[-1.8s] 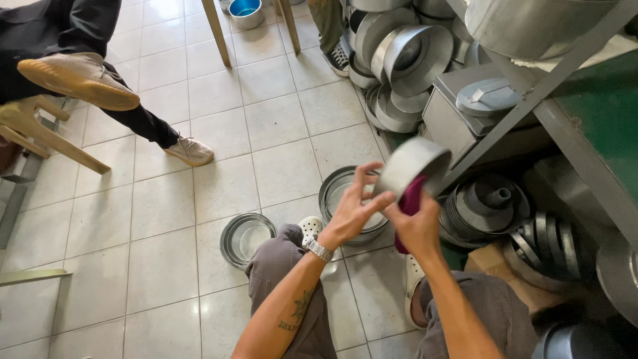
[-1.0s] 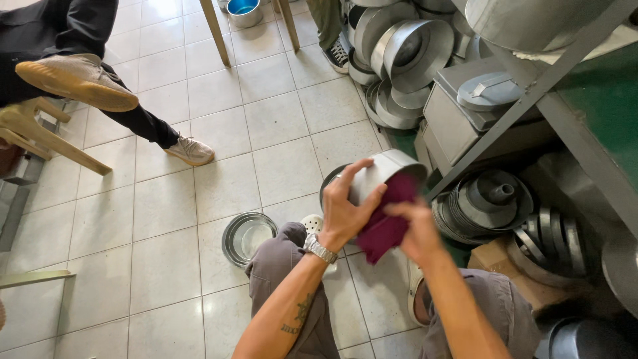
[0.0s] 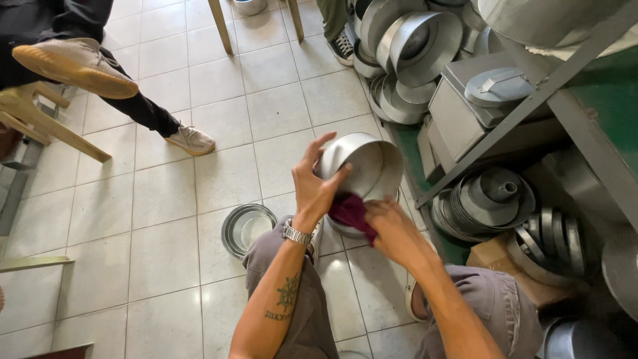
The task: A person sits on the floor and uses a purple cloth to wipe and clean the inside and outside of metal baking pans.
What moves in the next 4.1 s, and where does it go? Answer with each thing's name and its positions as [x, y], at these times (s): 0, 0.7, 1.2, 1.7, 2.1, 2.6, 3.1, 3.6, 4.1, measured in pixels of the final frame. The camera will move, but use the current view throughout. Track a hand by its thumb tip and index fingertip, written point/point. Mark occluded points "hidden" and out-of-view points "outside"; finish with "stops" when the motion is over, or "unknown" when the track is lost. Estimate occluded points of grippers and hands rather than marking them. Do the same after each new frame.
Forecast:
round metal baking pan: [362, 172] [423, 180] [371, 160] [372, 167] [417, 181] [387, 168] [399, 194] [382, 195] [383, 178]
purple cloth: [352, 214] [431, 206] [383, 210] [384, 211] [415, 195] [369, 209] [377, 180] [382, 196] [383, 245]
left hand: [354, 167]/[335, 133] [418, 211]/[412, 174] [365, 168]/[338, 122] [360, 172]/[351, 147] [401, 184]/[396, 159] [366, 166]/[364, 142] [368, 169]/[376, 157] [377, 183]/[372, 160] [379, 176]/[372, 153]
right hand: [381, 240]/[364, 228] [452, 160]/[447, 174] [373, 231]/[369, 223] [393, 236]/[377, 221] [431, 178]/[435, 167] [391, 232]/[381, 237] [381, 203]/[371, 208] [389, 215]/[388, 203] [361, 238]/[351, 206]

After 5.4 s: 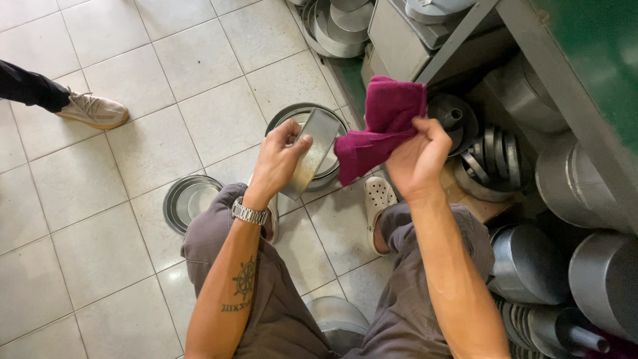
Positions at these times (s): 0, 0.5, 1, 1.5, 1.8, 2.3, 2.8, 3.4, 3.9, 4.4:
round metal baking pan: [312, 153] [325, 149] [315, 157] [331, 155] [321, 152] [319, 130] [321, 119] [312, 125] [317, 134] [318, 141]
purple cloth: [384, 125] [361, 137] [358, 145] [375, 133] [330, 158] [320, 141] [322, 151] [337, 171] [389, 131] [328, 131]
left hand: [310, 143]/[308, 149] [308, 151]/[317, 144] [312, 120]/[325, 131] [316, 167]/[337, 149] [325, 126]/[330, 144] [306, 116]/[314, 129] [309, 115]/[314, 127] [305, 119]/[308, 128] [308, 122]/[314, 132] [317, 136]/[329, 125]
right hand: [410, 124]/[406, 105] [344, 146]/[348, 132] [332, 150]/[308, 141] [364, 133]/[374, 122] [326, 173]/[305, 159] [310, 185]/[294, 158] [333, 152]/[354, 107] [350, 171]/[348, 152] [397, 122]/[409, 105] [332, 155]/[310, 137]

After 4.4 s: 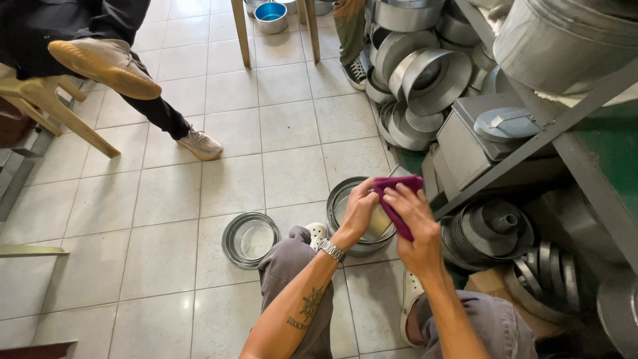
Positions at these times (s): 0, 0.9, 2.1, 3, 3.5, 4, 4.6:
round metal baking pan: [385, 206] [385, 219] [393, 219] [389, 228] [374, 224] [409, 189] [396, 199]
purple cloth: [398, 199] [412, 198] [412, 214] [414, 206] [435, 253] [408, 236] [387, 242]
left hand: [385, 202]/[397, 196] [388, 204]/[393, 206] [386, 201]/[386, 215] [396, 209]/[402, 216] [352, 181]/[354, 194] [405, 205]/[394, 166] [386, 187]/[373, 161]
right hand: [396, 220]/[383, 201] [416, 224]/[405, 198] [438, 209]/[427, 189] [411, 216]/[398, 195] [419, 243]/[413, 225] [390, 222]/[404, 201] [386, 250]/[363, 227]

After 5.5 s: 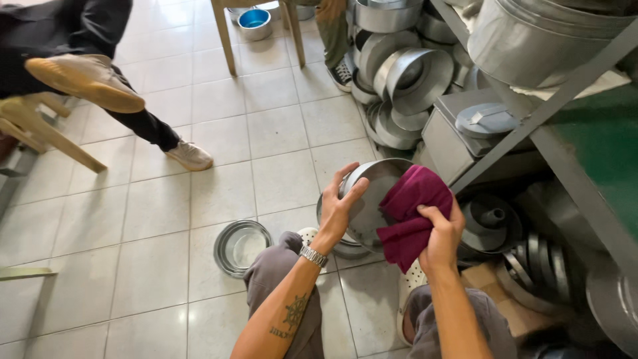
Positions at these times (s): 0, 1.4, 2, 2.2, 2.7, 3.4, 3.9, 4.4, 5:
round metal baking pan: [382, 202] [391, 201] [391, 198] [371, 193] [398, 222] [383, 220] [386, 220] [391, 214] [383, 203]
purple cloth: [413, 214] [386, 248] [374, 258] [360, 243] [426, 240] [408, 210] [405, 193] [413, 210] [387, 201]
left hand: [368, 185]/[357, 165] [369, 210]/[373, 170] [385, 197]/[373, 170] [360, 175]/[356, 161] [402, 235]/[390, 225] [377, 211]/[381, 207] [392, 201]/[399, 207] [369, 195]/[383, 195] [369, 190]/[381, 210]
right hand: [419, 213]/[429, 203] [379, 240]/[370, 227] [362, 250]/[353, 223] [363, 264]/[352, 236] [409, 248]/[402, 231] [409, 223]/[394, 204] [415, 215]/[398, 191] [429, 211]/[431, 185] [381, 249]/[364, 224]

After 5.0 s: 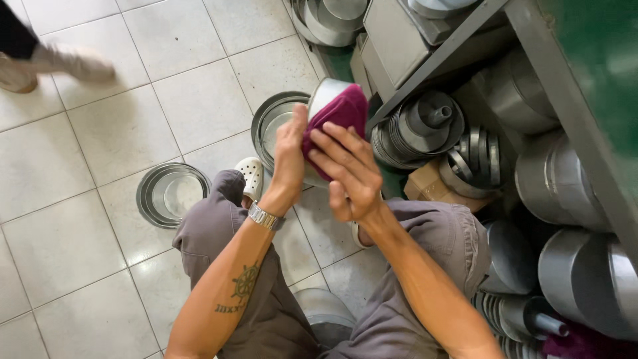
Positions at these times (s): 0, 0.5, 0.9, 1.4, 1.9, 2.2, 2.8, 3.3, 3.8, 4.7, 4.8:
round metal baking pan: [329, 125] [337, 137] [351, 142] [327, 118] [337, 149] [326, 161] [368, 115] [335, 117] [338, 129] [306, 102] [314, 95]
purple cloth: [336, 125] [352, 111] [367, 147] [333, 127] [354, 113] [399, 162] [349, 168] [375, 119] [337, 141] [305, 158] [307, 155]
left hand: [309, 111]/[328, 134] [305, 124]/[336, 143] [333, 164]/[346, 156] [298, 116]/[316, 126] [329, 128]/[314, 154] [310, 118]/[311, 134] [352, 105]/[336, 70] [317, 85]/[320, 69] [330, 103]/[320, 80] [288, 65]/[281, 51] [296, 75]/[278, 50]
right hand: [336, 188]/[311, 158] [336, 170]/[310, 146] [386, 112]/[371, 104] [326, 169]/[313, 128] [349, 142]/[333, 111] [381, 135]/[356, 132] [333, 157]/[330, 127] [383, 104]/[380, 90] [344, 140]/[322, 108] [321, 173]/[304, 159] [319, 167]/[305, 152]

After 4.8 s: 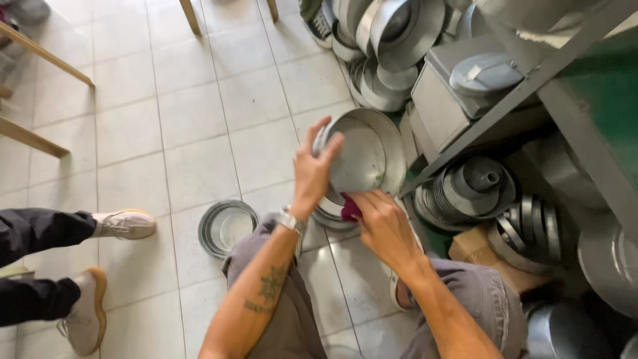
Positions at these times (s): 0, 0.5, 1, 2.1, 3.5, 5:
round metal baking pan: [361, 158] [377, 157] [378, 165] [359, 183] [386, 187] [471, 227]
purple cloth: [350, 207] [352, 205] [350, 212] [414, 185] [375, 197] [583, 306]
left hand: [347, 142]/[335, 121] [364, 169]/[342, 127] [357, 168]/[350, 134] [345, 162]/[340, 144] [361, 172]/[360, 145] [404, 202]/[403, 166]
right hand: [360, 219]/[348, 204] [358, 224]/[354, 206] [354, 230]/[348, 213] [406, 184]/[416, 170] [367, 187]/[371, 167] [526, 305]/[555, 233]

